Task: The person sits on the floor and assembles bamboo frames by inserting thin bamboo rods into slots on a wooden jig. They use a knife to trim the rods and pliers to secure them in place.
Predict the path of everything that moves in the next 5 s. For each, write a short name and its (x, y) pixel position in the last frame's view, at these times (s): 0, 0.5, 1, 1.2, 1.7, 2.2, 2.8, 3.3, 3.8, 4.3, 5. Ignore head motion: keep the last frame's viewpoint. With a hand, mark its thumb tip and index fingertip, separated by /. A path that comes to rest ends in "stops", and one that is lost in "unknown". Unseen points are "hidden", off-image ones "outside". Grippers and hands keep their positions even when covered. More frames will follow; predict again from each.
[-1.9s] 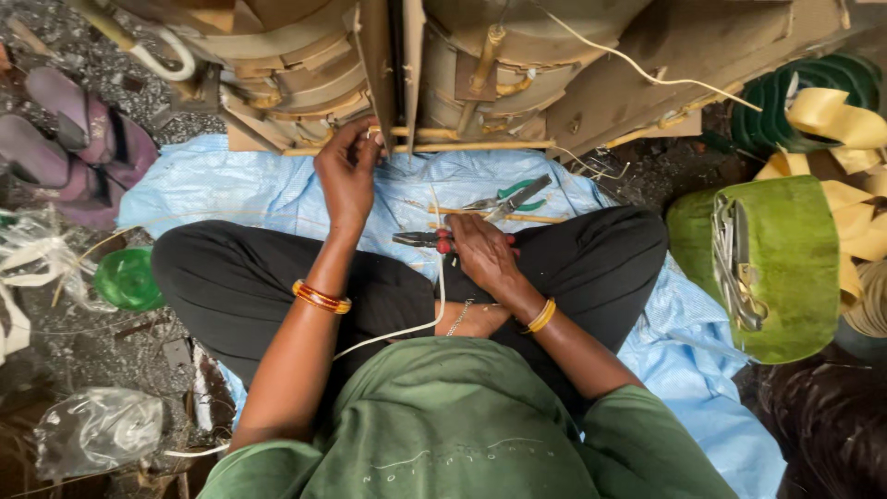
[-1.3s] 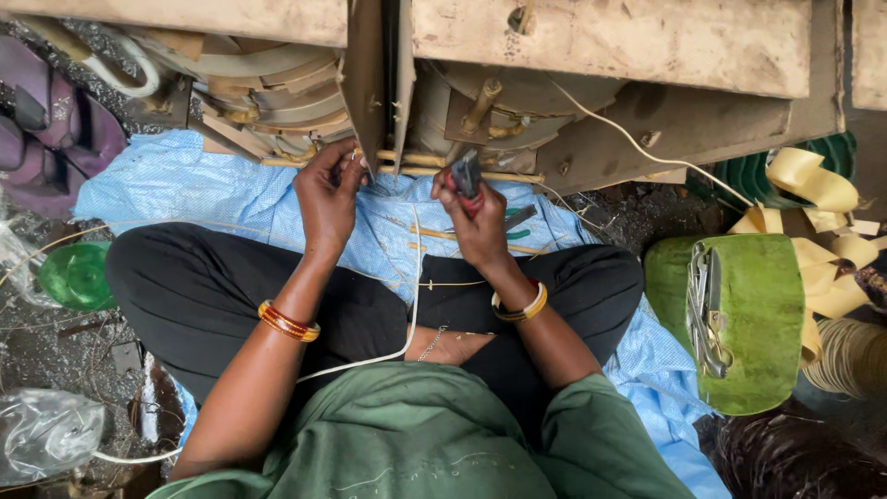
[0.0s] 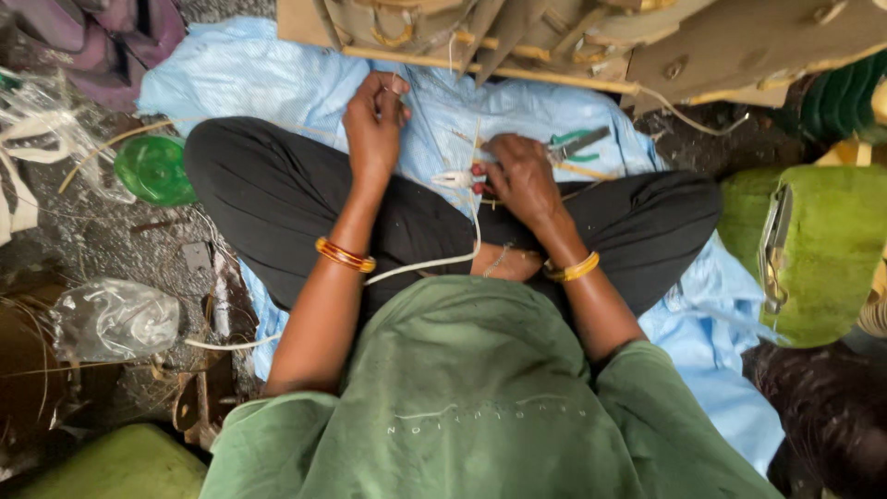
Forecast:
red-handled pliers: (471, 177) (478, 189) (504, 190) stops
flat metal knife blade: (579, 143) (579, 143) (543, 166) (541, 164) (460, 136) (426, 83) (405, 147) (387, 175) (428, 245) (501, 200) (581, 150)
long white insulation sleeve: (420, 265) (420, 265) (420, 265) (420, 265) (420, 265) (420, 265) (420, 265) (420, 265) (420, 265) (420, 265) (458, 230)
thin coil lead wire: hidden (435, 70) (438, 57) (439, 46) (422, 77) (425, 75) (420, 102) (420, 116) (414, 114) (421, 120) (421, 120)
left hand: (398, 76)/(404, 79) (402, 121)/(407, 88) (414, 102)/(425, 70) (413, 84)/(428, 53) (398, 130)/(411, 100) (404, 133)/(415, 105) (400, 152)/(414, 143) (392, 186)/(406, 195) (355, 166)/(371, 164) (396, 251)/(407, 270) (440, 257)/(446, 247)
right hand: (487, 165)/(489, 149) (477, 205)/(479, 186) (566, 158)/(561, 151) (569, 156)/(562, 147) (466, 164)/(456, 137) (449, 120)/(448, 115) (436, 152)/(435, 140) (437, 182)/(425, 168) (457, 236)/(461, 231) (577, 155)/(571, 147) (520, 171)/(512, 159)

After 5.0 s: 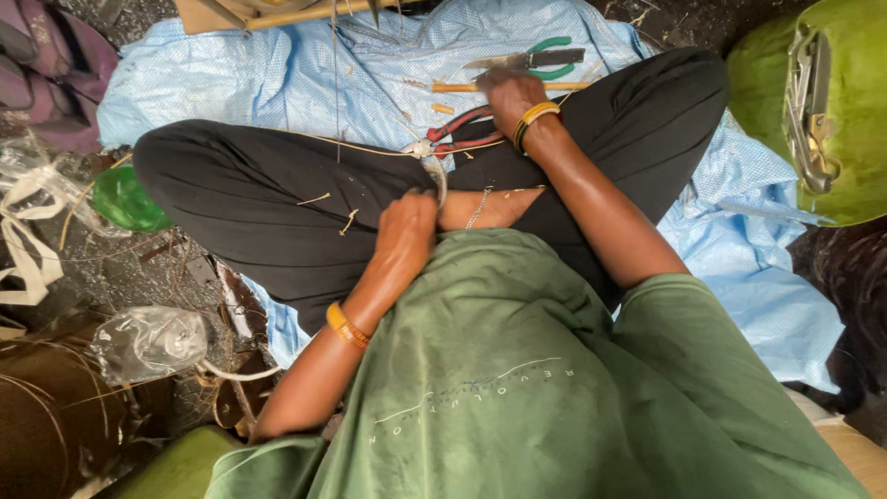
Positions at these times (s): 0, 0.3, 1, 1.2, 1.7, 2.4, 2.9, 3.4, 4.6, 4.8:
green-handled wire cutters: hidden hidden hidden (658, 241) (514, 165) (456, 174) (439, 165) (448, 122) stops
long white insulation sleeve: (438, 180) (382, 261) (398, 164) (417, 176) (387, 200) (410, 215) (383, 264) stops
short white sleeve piece: hidden hidden hidden hidden hidden hidden (392, 124) (417, 185) stops
thin coil lead wire: (335, 83) (335, 83) (335, 83) (335, 83) (335, 83) (335, 83) (335, 83) (335, 83) (340, 64) (337, 65)
left hand: (426, 213)/(430, 201) (336, 305)/(334, 279) (391, 209)/(387, 184) (407, 202)/(417, 193) (411, 163)/(423, 126) (431, 169)/(447, 129) (424, 193)/(411, 144) (354, 116)/(374, 113) (395, 122)/(404, 117) (393, 120)/(403, 115)
right hand: (492, 100)/(481, 88) (519, 69)/(502, 54) (606, 256)/(625, 248) (653, 262)/(655, 261) (510, 183)/(504, 181) (460, 194)/(448, 167) (472, 179)/(459, 136) (416, 149)/(414, 139) (420, 167)/(410, 152) (421, 168)/(412, 152)

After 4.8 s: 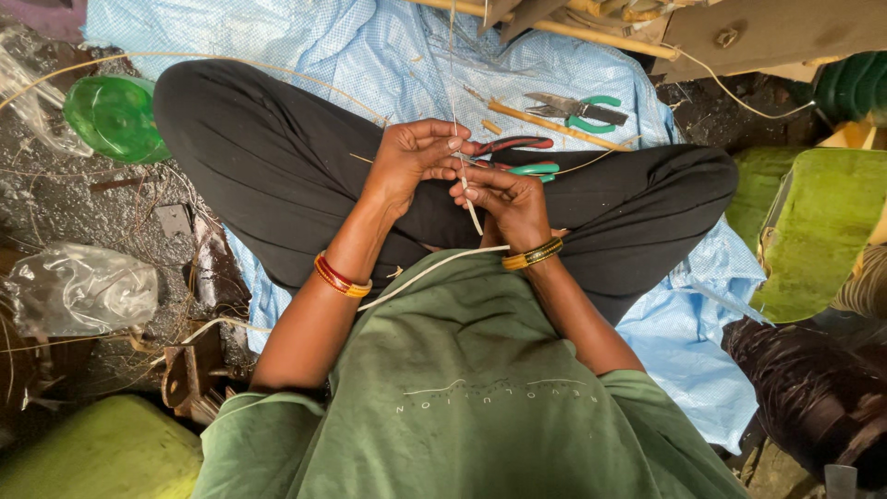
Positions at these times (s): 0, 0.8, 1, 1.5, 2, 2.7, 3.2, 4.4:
short white sleeve piece: (470, 207) (464, 171) (459, 134) (457, 57) (455, 42) (459, 18) outside outside
thin coil lead wire: (453, 83) (453, 70) (454, 47) (461, 111) (464, 116) (476, 129) (492, 26) outside
left hand: (456, 137)/(464, 134) (454, 141)/(466, 133) (457, 83)/(458, 85) (456, 40)/(466, 39) (453, 35)/(471, 42) (458, 53)/(467, 65) outside outside
right hand: (467, 191)/(461, 171) (462, 145)/(474, 128) (455, 135)/(458, 128) (461, 95)/(451, 99) (459, 95)/(455, 107) (460, 95)/(461, 107) (520, 61)/(506, 59) outside

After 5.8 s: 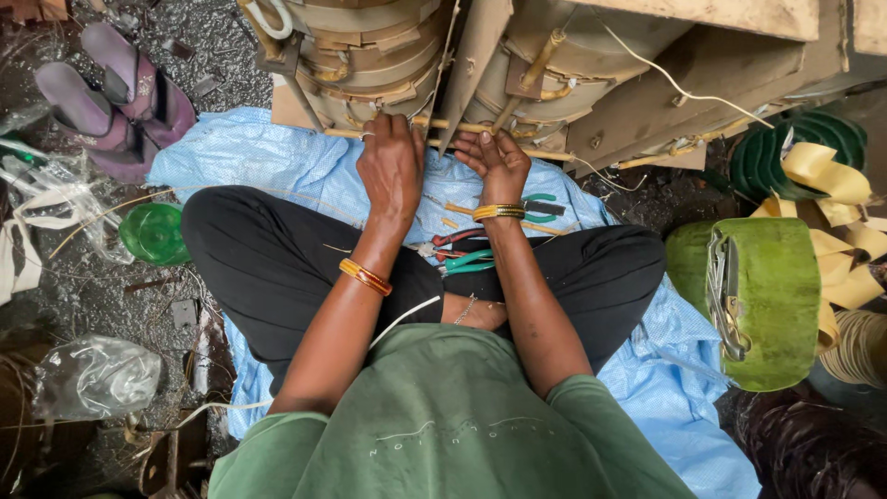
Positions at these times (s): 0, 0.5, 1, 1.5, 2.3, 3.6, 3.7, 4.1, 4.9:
left hand: (416, 124)/(404, 124) (402, 116)/(404, 115) (409, 120)/(404, 120) (411, 127)/(395, 142) (411, 128)/(408, 124) (414, 121)/(426, 129) (407, 126)/(404, 122) (406, 112)/(404, 124) (407, 114)/(402, 116)

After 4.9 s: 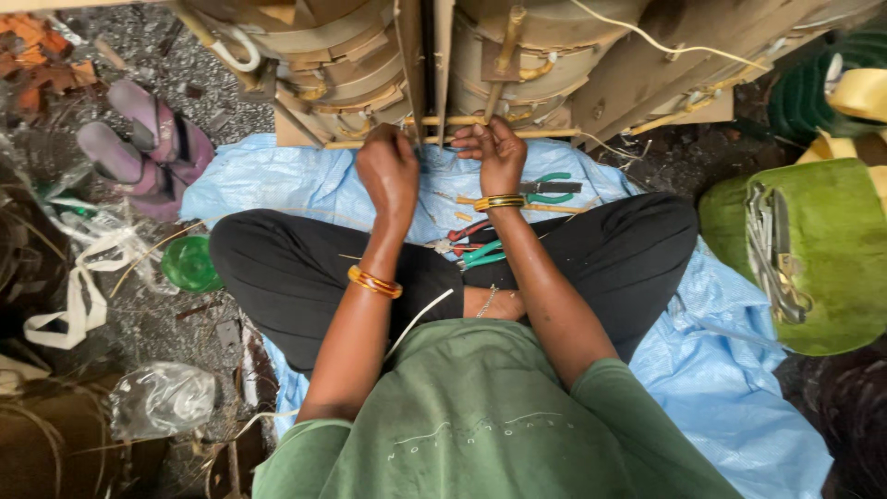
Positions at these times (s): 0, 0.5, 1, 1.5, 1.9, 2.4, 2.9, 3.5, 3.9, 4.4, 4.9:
green-handled wire cutters: (478, 255) (478, 255) (478, 255) (478, 255) (478, 255) (478, 255) (478, 255) (478, 255) (470, 262) (469, 236) (422, 207)
left hand: (400, 113)/(396, 116) (412, 124)/(396, 123) (399, 126)/(412, 154) (398, 121)/(395, 130) (398, 130)/(394, 127) (395, 108)/(404, 124) (409, 137)/(389, 134) (406, 125)/(411, 128) (405, 130)/(412, 132) (405, 133)/(416, 136) (412, 130)/(423, 133)
right hand: (474, 110)/(467, 110) (474, 109)/(467, 106) (475, 111)/(466, 110) (473, 114)/(462, 117) (473, 113)/(463, 115) (471, 115)/(463, 116) (471, 114)/(462, 114) (488, 161)/(483, 159) (491, 266)/(479, 250) (506, 243)/(505, 226) (443, 217)/(430, 205)

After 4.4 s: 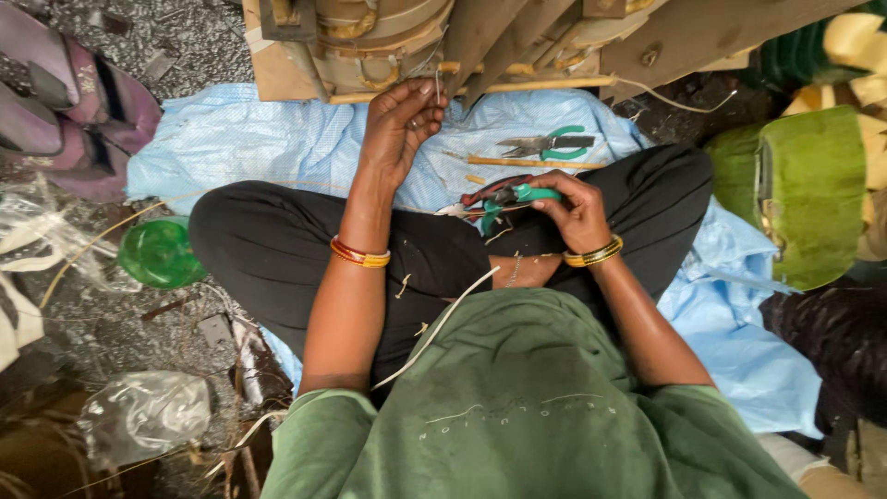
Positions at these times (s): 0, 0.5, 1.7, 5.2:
green-handled wire cutters: (513, 201) (467, 171) (449, 118) (526, 200)
left hand: (430, 81)/(441, 85) (434, 77)/(444, 80) (438, 85)/(440, 78) (460, 38)/(474, 41)
right hand: (534, 204)/(532, 186) (470, 180)/(448, 165) (458, 134)/(465, 108) (476, 185)/(467, 168)

